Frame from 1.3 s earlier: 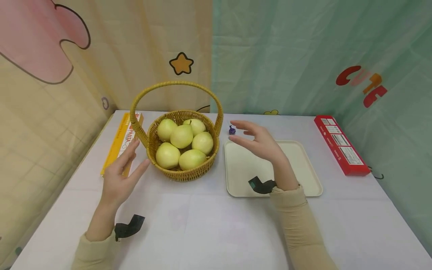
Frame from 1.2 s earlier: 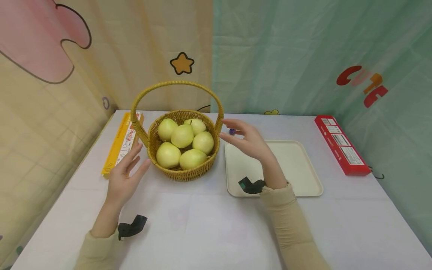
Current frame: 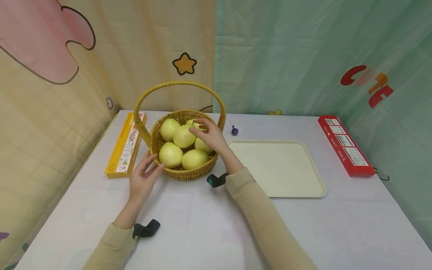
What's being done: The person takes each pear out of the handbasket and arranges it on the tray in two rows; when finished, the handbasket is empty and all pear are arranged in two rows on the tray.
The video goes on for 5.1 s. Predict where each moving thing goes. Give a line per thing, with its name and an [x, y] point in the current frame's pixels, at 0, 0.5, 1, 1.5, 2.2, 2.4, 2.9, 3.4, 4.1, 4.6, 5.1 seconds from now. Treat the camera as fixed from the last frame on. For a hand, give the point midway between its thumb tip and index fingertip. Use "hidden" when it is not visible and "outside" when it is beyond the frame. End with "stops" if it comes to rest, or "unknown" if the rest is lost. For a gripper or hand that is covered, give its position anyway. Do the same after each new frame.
pale yellow-green pear: [184, 137] [184, 137] [184, 137] [184, 137] [185, 136] [185, 136] [185, 136] [185, 133] [200, 138] [227, 136] [246, 130]
right hand: [190, 124] [187, 125] [185, 126] [184, 128] [182, 131] [181, 131] [181, 130] [184, 128] [204, 132] [233, 130] [252, 124]

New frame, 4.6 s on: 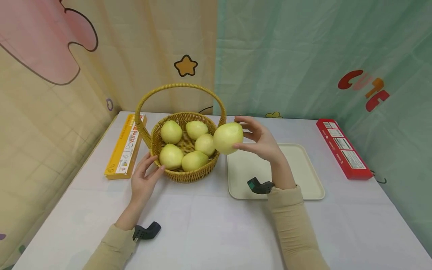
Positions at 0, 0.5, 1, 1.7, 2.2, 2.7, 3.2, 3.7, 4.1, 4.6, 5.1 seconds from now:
pale yellow-green pear: [228, 138] [246, 132] [247, 136] [241, 149] stops
right hand: [233, 132] [252, 126] [252, 129] [243, 140] [241, 140] [241, 142] [240, 143] [247, 126] [231, 124] [207, 135] [199, 144]

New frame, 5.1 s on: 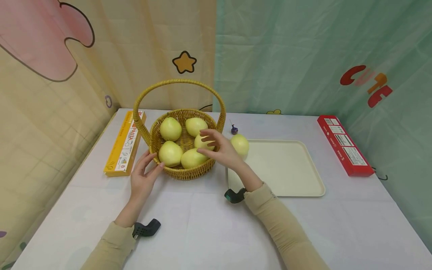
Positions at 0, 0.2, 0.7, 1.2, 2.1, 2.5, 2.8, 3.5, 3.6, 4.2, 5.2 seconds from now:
right hand: [198, 141] [196, 144] [193, 147] [190, 150] [188, 155] [188, 156] [187, 157] [187, 158] [187, 157] [187, 151] [191, 147]

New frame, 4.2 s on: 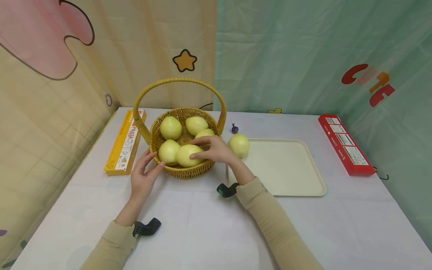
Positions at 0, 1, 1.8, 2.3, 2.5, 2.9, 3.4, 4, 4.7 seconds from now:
pale yellow-green pear: [190, 155] [191, 153] [189, 154] [195, 149] [208, 137] [241, 117] [272, 114] [280, 123] [278, 130]
right hand: [188, 150] [191, 146] [188, 148] [197, 143] [214, 129] [249, 112] [278, 110] [286, 119] [281, 127]

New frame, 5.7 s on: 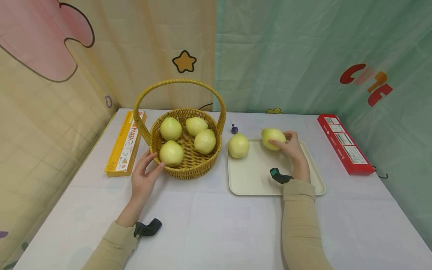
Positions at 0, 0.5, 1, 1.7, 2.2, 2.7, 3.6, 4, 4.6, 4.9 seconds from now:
right hand: [277, 136] [275, 139] [273, 140] [271, 140] stops

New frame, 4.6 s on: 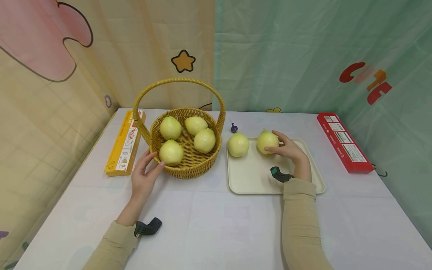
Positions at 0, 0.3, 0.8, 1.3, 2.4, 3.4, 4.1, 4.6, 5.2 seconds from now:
right hand: [269, 139] [268, 139] [268, 139] [268, 138] [279, 114] [189, 132] [174, 144] [171, 147] [168, 151]

